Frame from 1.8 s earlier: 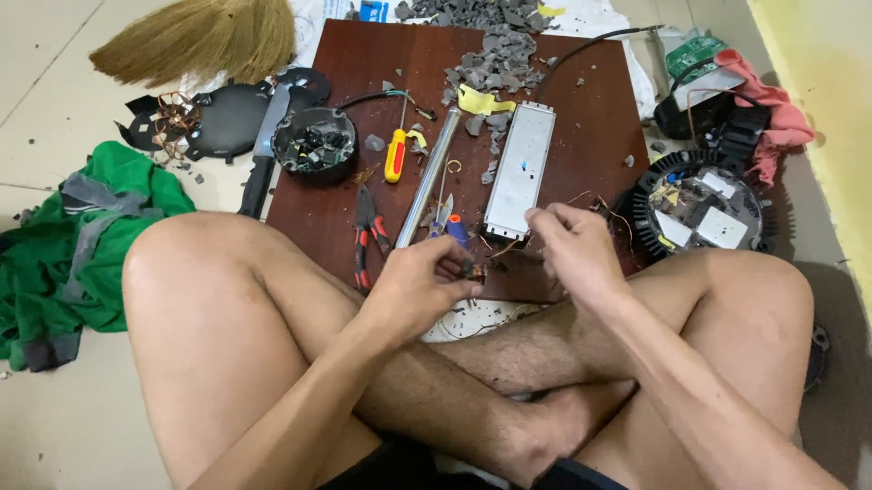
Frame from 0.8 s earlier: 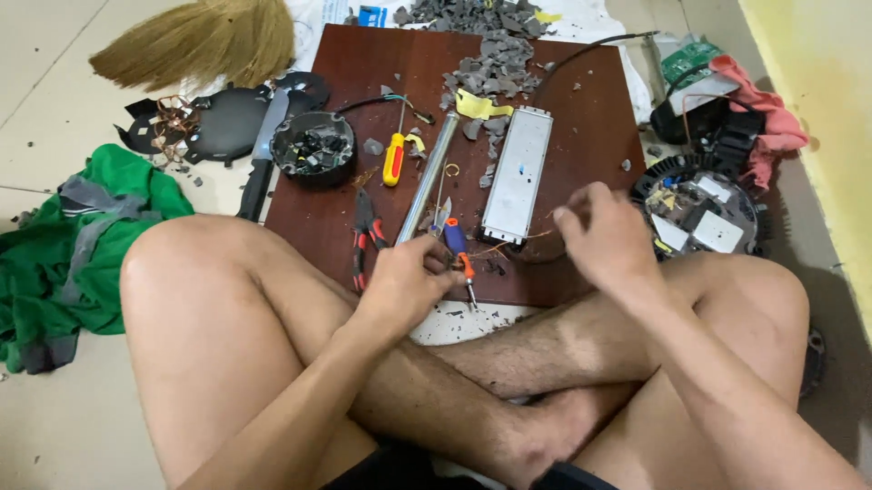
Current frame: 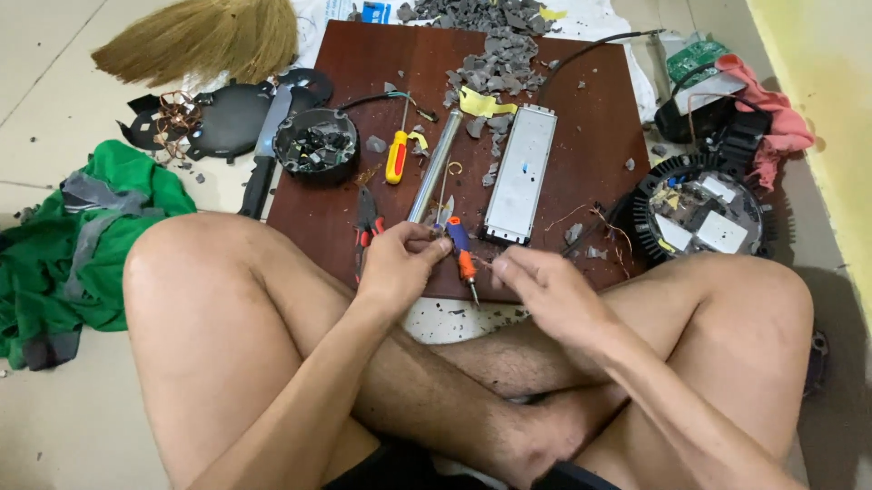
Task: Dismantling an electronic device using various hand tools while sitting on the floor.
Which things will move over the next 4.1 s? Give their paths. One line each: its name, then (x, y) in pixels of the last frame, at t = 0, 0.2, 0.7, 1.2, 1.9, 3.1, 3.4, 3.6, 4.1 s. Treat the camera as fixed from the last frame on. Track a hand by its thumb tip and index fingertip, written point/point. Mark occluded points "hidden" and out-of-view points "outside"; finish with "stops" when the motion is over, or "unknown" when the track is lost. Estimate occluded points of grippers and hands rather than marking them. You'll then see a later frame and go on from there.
small copper-wire coil transformer: (439, 237) (451, 261) (413, 221) (460, 259) (439, 235) (459, 262) (449, 225) (438, 248) (426, 224)
left hand: (448, 243)/(434, 234) (458, 279)/(457, 263) (416, 220)/(403, 219) (459, 253)/(456, 255) (445, 247)/(434, 237) (460, 254)/(460, 259) (440, 218)/(445, 225) (449, 260)/(445, 244) (417, 212)/(414, 220)
right hand: (506, 265)/(492, 288) (529, 229)/(519, 258) (549, 225)/(539, 244) (527, 224)/(509, 181) (480, 264)/(464, 271) (479, 245)/(456, 198) (491, 261)/(477, 268) (476, 276)/(472, 287) (495, 264)/(505, 287)

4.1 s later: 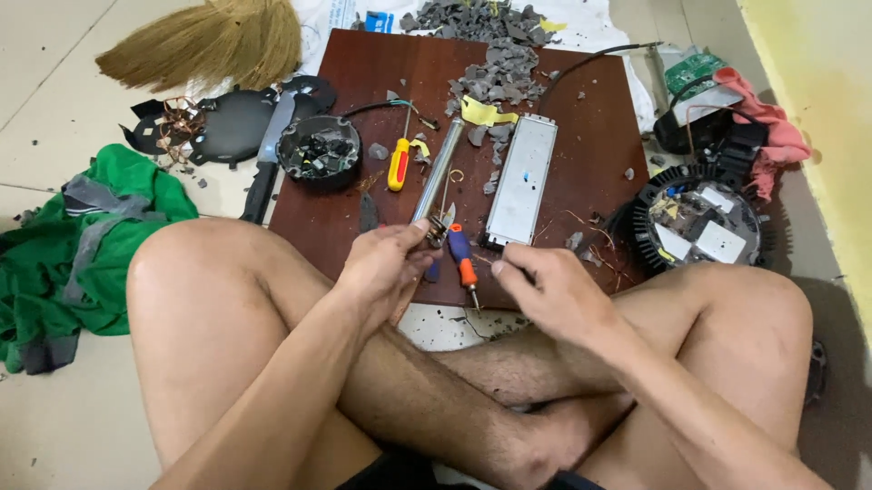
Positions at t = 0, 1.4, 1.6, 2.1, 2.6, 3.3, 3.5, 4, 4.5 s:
small copper-wire coil transformer: (433, 231) (461, 261) (469, 266) (464, 278) (458, 250) (456, 250) (457, 253) (465, 251) (470, 252)
left hand: (425, 219)/(422, 227) (464, 271)/(462, 250) (468, 276)/(468, 251) (460, 289)/(462, 273) (452, 258)/(450, 237) (455, 264)/(456, 236) (456, 267)/(458, 237) (471, 262)/(470, 239) (464, 255)/(462, 242)
right hand: (502, 273)/(511, 296) (487, 241)/(476, 223) (483, 255)/(485, 266) (477, 269)/(469, 272) (476, 250)/(467, 243) (472, 261)/(462, 239) (474, 262)/(464, 242) (479, 260)/(473, 246) (481, 255)/(476, 250)

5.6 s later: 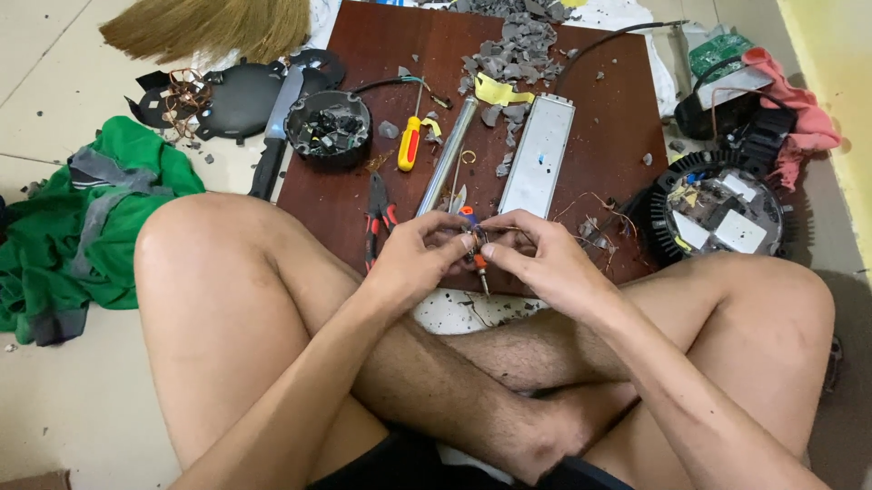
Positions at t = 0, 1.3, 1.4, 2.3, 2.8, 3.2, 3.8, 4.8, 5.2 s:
small copper-wire coil transformer: (477, 238) (482, 245) (481, 243) (474, 233) (486, 230) (482, 228) (467, 227) (445, 217) (448, 218)
left hand: (475, 239)/(472, 223) (485, 240)/(477, 238) (482, 237)/(475, 238) (466, 213)/(477, 250) (477, 225)/(468, 249) (479, 233)/(464, 228) (477, 235)/(469, 222) (437, 199)/(449, 203) (439, 202)/(457, 212)
right hand: (488, 248)/(481, 221) (497, 250)/(488, 242) (488, 252)/(487, 244) (489, 227)/(484, 226) (494, 217)/(480, 249) (493, 217)/(475, 240) (486, 235)/(474, 219) (503, 223)/(506, 217) (475, 234)/(478, 198)

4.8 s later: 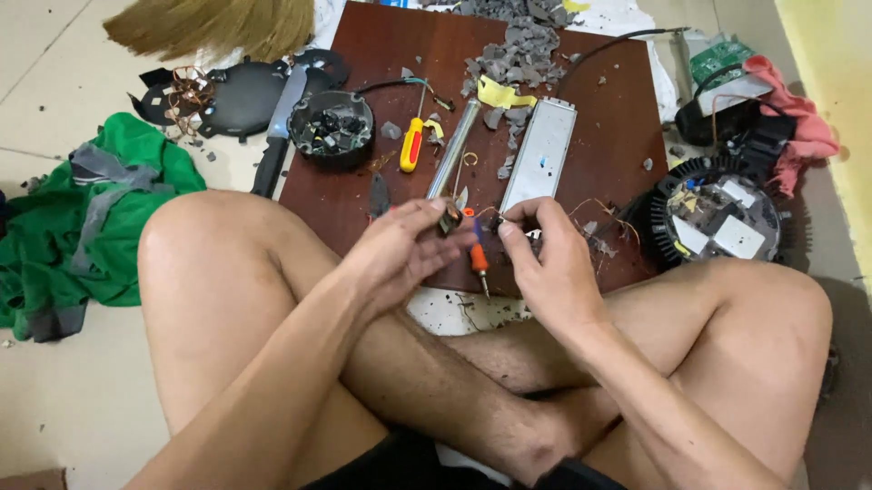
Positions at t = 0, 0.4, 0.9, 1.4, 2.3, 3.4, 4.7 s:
small copper-wire coil transformer: (448, 218) (452, 219) (456, 213) (482, 213) (537, 221) (584, 213) (560, 213)
red and black pliers: (379, 200) (379, 200) (379, 200) (379, 200) (379, 200) (417, 193) (520, 231)
left hand: (441, 200)/(453, 204) (443, 202)/(460, 214) (446, 198)/(464, 224) (453, 202)/(470, 232) (464, 273)/(438, 253) (425, 221)/(413, 209) (509, 276)/(491, 238)
right hand: (507, 225)/(510, 219) (479, 235)/(483, 200) (459, 228)/(466, 204) (476, 225)/(485, 201) (531, 231)/(544, 216) (592, 214)/(594, 207) (579, 217)/(573, 204)

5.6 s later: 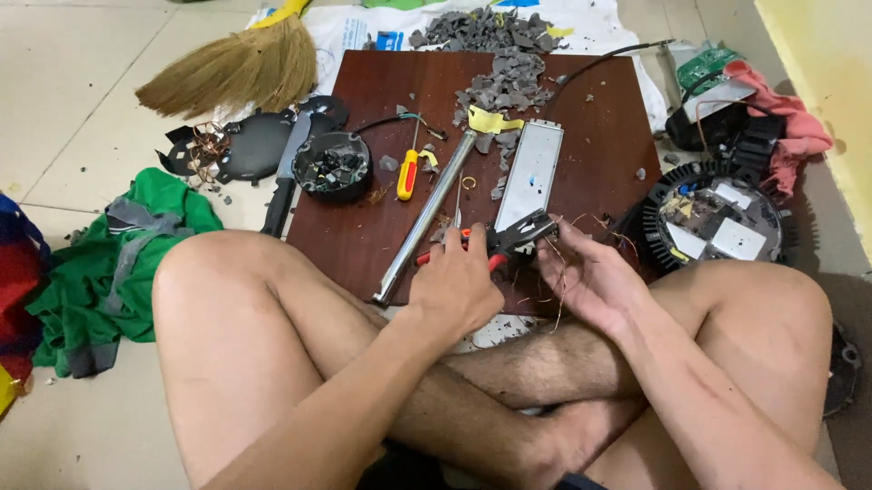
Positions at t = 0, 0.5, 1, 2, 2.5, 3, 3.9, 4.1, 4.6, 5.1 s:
small copper-wire coil transformer: (552, 229) (548, 232) (545, 231) (542, 234) (550, 230) (546, 234) (543, 239) (534, 239) (598, 218) (620, 208)
red and black pliers: (504, 241) (510, 246) (504, 249) (508, 246) (511, 242) (514, 248) (509, 243) (495, 233) (384, 215) (373, 235)
left hand: (492, 265)/(474, 228) (486, 283)/(479, 252) (486, 295)/(475, 274) (484, 286)/(488, 254) (488, 293)/(484, 269) (484, 295)/(481, 252) (480, 294)/(484, 268) (476, 280)/(477, 256) (389, 254)/(378, 235) (459, 278)/(441, 250)
right hand: (564, 229)/(554, 219) (561, 224)/(547, 238) (555, 224)/(550, 240) (553, 218)/(544, 242) (559, 220)/(549, 235) (559, 222)/(541, 238) (557, 229)/(550, 249) (546, 221)/(537, 242) (628, 208)/(597, 224) (641, 192)/(610, 192)

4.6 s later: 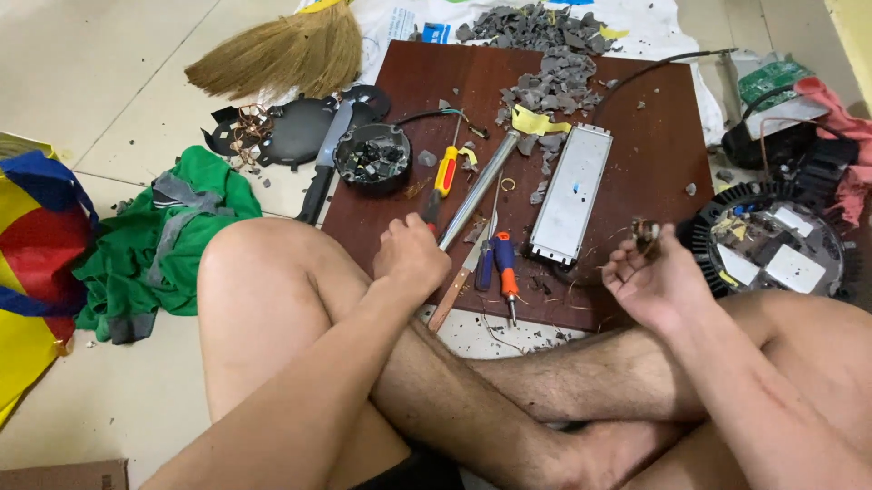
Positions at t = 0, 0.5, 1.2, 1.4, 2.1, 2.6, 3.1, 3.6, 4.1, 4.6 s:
small copper-wire coil transformer: (644, 234) (671, 226) (620, 257) (627, 253) (653, 239) (671, 230) (626, 220) (635, 223) (619, 230) (618, 233)
red and black pliers: (429, 214) (414, 234) stops
silver rectangular power supply box: (571, 193) (571, 193) (571, 193) (571, 193) (597, 185) (601, 192) stops
blue and orange screwdriver: (505, 268) (505, 268) (505, 268) (542, 244) (484, 237) (481, 248) stops
long thin screwdriver with dark blue handle: (486, 250) (486, 250) (486, 250) (511, 222) (482, 209) (476, 226) (501, 250) (520, 238) stops
small knife with wooden handle: (466, 268) (480, 247) (493, 226) (472, 262) hidden hidden (490, 231) stops
left hand: (425, 252)/(414, 231) (494, 283)/(477, 253) (456, 258)/(446, 243) (538, 272)/(500, 246) (469, 266)/(455, 241) (469, 266)/(450, 251) (492, 265)/(472, 263) (443, 264)/(425, 245) (507, 259)/(497, 244) (623, 248)/(614, 211)
right hand: (678, 227)/(643, 240) (697, 212)/(662, 209) (574, 263)/(598, 275) (560, 290)/(583, 258) (559, 232)/(622, 218) (664, 243)/(683, 212) (619, 226)/(639, 206) (630, 236)/(640, 210) (610, 246)/(631, 230) (642, 242)/(628, 232)

